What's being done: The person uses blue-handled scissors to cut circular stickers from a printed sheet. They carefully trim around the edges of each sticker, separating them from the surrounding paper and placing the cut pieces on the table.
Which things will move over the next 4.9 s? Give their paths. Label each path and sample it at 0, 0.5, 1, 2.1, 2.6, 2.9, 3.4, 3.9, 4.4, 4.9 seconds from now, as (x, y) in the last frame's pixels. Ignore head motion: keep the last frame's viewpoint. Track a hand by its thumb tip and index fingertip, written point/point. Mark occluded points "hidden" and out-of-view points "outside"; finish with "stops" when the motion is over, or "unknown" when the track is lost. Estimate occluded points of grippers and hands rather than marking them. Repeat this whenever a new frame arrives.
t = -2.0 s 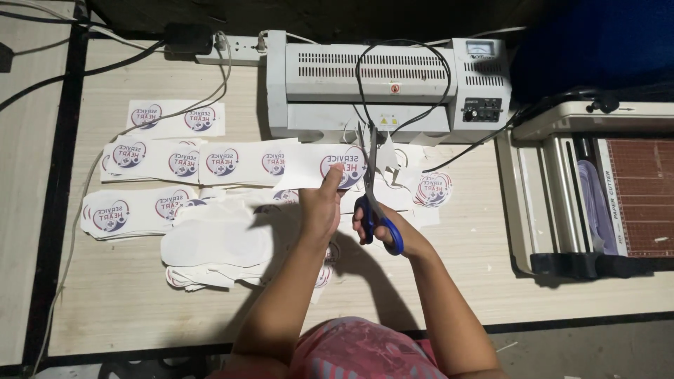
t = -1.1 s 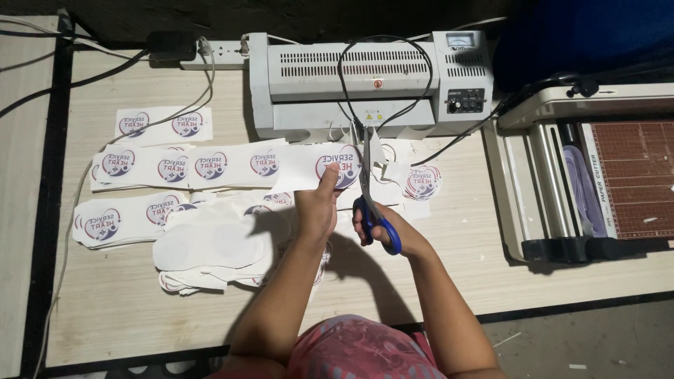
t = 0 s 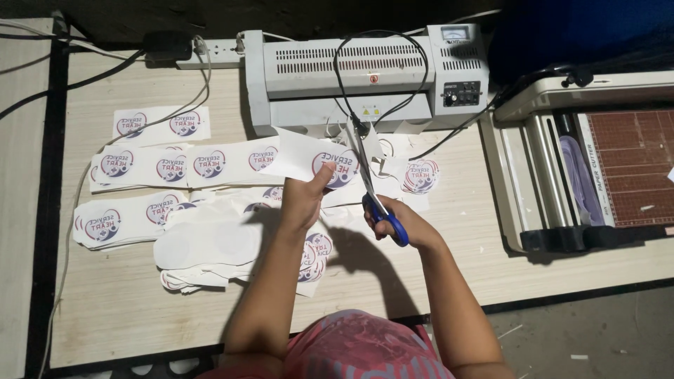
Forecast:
round Heart Service sticker: (333, 166) (326, 159) (328, 161) (343, 163) (345, 164) (348, 167) (357, 172) (350, 173) (347, 179) (345, 180)
left hand: (333, 165)/(334, 152) (324, 159)/(322, 146) (326, 161)/(324, 148) (342, 164)/(344, 164) (343, 165)/(345, 164) (343, 164)/(346, 171) (352, 169)/(352, 177) (345, 163)/(346, 167) (345, 169)/(347, 173) (341, 166)/(342, 165)
right hand: (378, 232)/(366, 215) (370, 223)/(375, 218) (370, 225)/(374, 220) (383, 238)/(363, 219) (389, 241)/(376, 225) (386, 242)/(373, 226) (386, 233)/(363, 224) (381, 236)/(377, 220) (389, 241)/(383, 222) (391, 243)/(383, 226)

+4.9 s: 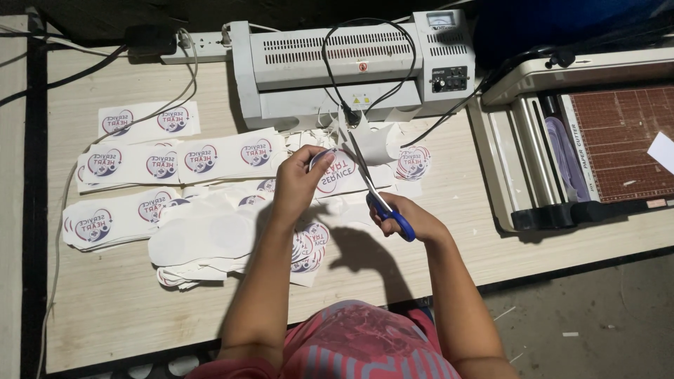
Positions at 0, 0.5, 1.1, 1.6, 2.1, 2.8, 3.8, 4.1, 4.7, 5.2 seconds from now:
blue-handled scissors: (374, 191) (374, 193) (369, 194) (367, 188) (369, 180) (371, 178) (370, 169) (369, 169) (363, 174) (363, 171)
round Heart Service sticker: (335, 172) (330, 169) (327, 172) (321, 158) (326, 140) (330, 140) (324, 150) (327, 149) (322, 138) (331, 139)
left hand: (330, 157)/(331, 156) (324, 155)/(322, 147) (324, 162)/(322, 156) (309, 152)/(298, 138) (310, 140)/(311, 137) (316, 140)/(318, 136) (311, 139)/(315, 131) (313, 141)/(313, 135) (323, 138)/(316, 121) (332, 140)/(324, 123)
right hand: (384, 232)/(375, 216) (376, 233)/(381, 218) (376, 234)/(377, 217) (367, 221)/(371, 210) (367, 212)/(374, 204) (372, 202)/(370, 198) (376, 190)/(362, 186) (375, 190)/(360, 184) (373, 199)/(355, 190) (372, 194)/(353, 187)

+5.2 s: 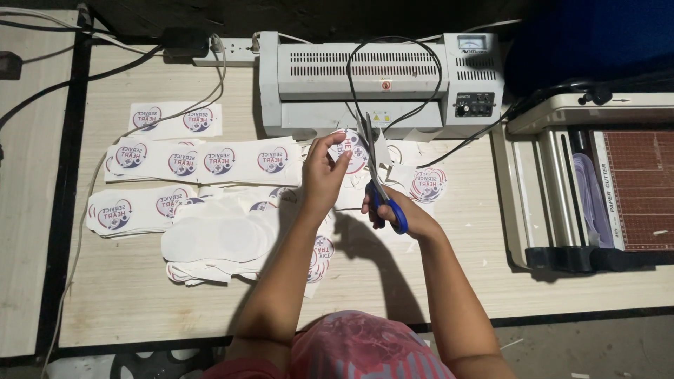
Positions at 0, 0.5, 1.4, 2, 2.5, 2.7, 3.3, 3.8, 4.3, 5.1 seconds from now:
blue-handled scissors: (377, 186) (379, 184) (382, 187) (396, 168) (407, 155) (408, 155) (469, 156) (456, 169) (358, 180) (358, 187)
round Heart Service sticker: (349, 152) (346, 151) (342, 152) (358, 169) (369, 173) (374, 176) (437, 175) (426, 186) stops
printed Heart Service sticker paper: hidden hidden hidden hidden hidden hidden (376, 195) (376, 195) (359, 193) (344, 189)
left hand: (350, 153)/(344, 136) (347, 152)/(344, 137) (342, 152)/(342, 144) (347, 167)/(346, 142) (360, 171)/(356, 158) (365, 173)/(364, 159) (369, 183)/(366, 171) (391, 210)/(396, 204) (353, 206)/(349, 196) (347, 198)/(349, 197)
right hand: (383, 210)/(365, 200) (380, 211)/(375, 204) (378, 215)/(382, 210) (379, 188)/(380, 180) (384, 166)/(391, 163) (385, 169)/(394, 164) (450, 169)/(459, 168) (453, 188)/(461, 180) (372, 200)/(372, 181) (378, 202)/(376, 191)

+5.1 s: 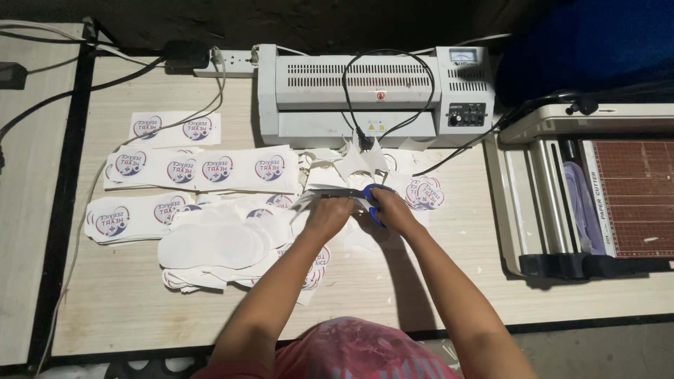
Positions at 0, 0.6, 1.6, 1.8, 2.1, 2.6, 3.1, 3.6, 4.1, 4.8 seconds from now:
blue-handled scissors: (357, 195) (360, 194) (431, 142) (438, 139) (397, 200) (358, 202) (360, 202) (363, 206) (367, 204) (371, 204)
printed Heart Service sticker paper: (342, 196) (342, 197) (330, 179) (333, 177) (313, 156) (334, 160) (337, 163) (326, 162) (332, 169) (332, 178)
left hand: (346, 206)/(348, 205) (349, 208)/(345, 208) (318, 170)/(317, 164) (325, 174)/(324, 168) (309, 157)/(305, 160) (336, 164)/(329, 164) (335, 164)/(331, 162) (321, 158)/(324, 161) (328, 162)/(329, 166) (327, 164)/(330, 163)
right hand: (377, 210)/(375, 199) (371, 208)/(373, 200) (406, 159)/(415, 157) (410, 158)/(419, 153) (383, 219)/(379, 223) (365, 228)/(340, 216) (363, 226)/(350, 221) (352, 229)/(359, 225) (358, 226)/(362, 223) (367, 229)/(368, 223)

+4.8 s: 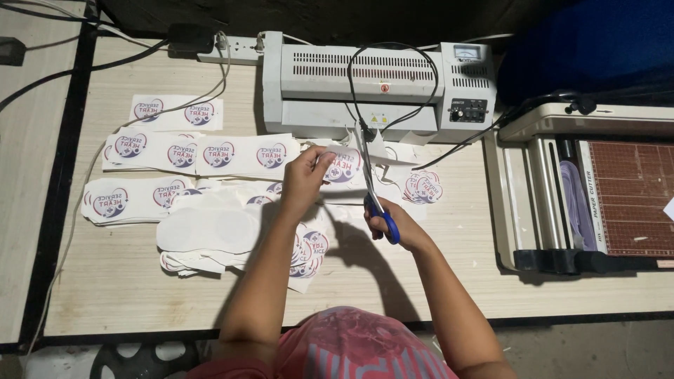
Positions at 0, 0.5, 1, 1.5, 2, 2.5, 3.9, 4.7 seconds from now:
blue-handled scissors: (372, 196) (376, 174) (381, 166) (361, 201) (365, 203) (363, 199) (376, 196) (391, 207)
printed Heart Service sticker paper: (341, 164) (335, 179) (336, 157) (334, 155) (332, 156) (345, 158) (344, 171) (351, 178)
left hand: (330, 154)/(333, 153) (324, 166)/(337, 152) (339, 166)/(342, 159) (335, 160)/(338, 155) (332, 159)/(335, 156) (347, 164)/(351, 159) (340, 172)/(339, 172) (341, 169)/(344, 175)
right hand: (368, 221)/(368, 216) (355, 198)/(358, 194) (362, 182)/(368, 178) (366, 235)/(350, 220) (368, 234)/(359, 219) (371, 227)/(353, 219) (377, 226)/(372, 215) (390, 241)/(394, 231)

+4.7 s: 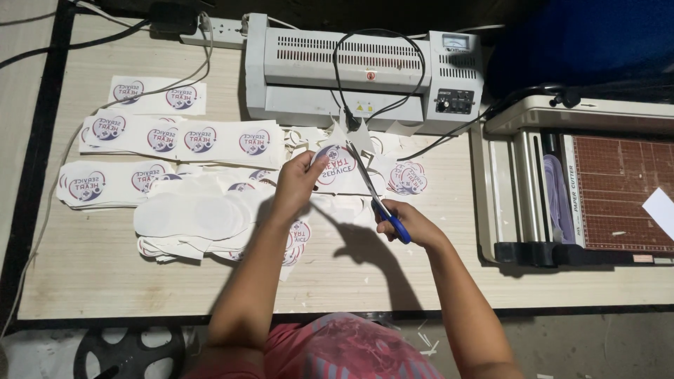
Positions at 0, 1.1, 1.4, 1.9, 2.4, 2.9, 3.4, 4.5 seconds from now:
blue-handled scissors: (376, 198) (375, 199) (379, 201) (386, 181) (442, 157) (448, 157) (455, 173) (380, 140)
printed Heart Service sticker paper: (336, 167) (333, 175) (330, 176) (356, 173) (414, 175) (419, 172) (426, 181) (426, 181)
left hand: (326, 158)/(330, 164) (328, 167)/(327, 175) (327, 168)/(324, 177) (352, 181)/(351, 180) (419, 193)/(417, 177) (433, 194)/(432, 179) (394, 167)/(383, 150) (311, 143)/(302, 123)
right hand: (374, 231)/(379, 222) (377, 228)/(379, 219) (379, 229)/(388, 219) (366, 190)/(373, 183) (433, 175)/(440, 171) (445, 177)/(451, 168) (441, 177)/(453, 173) (379, 160)/(385, 147)

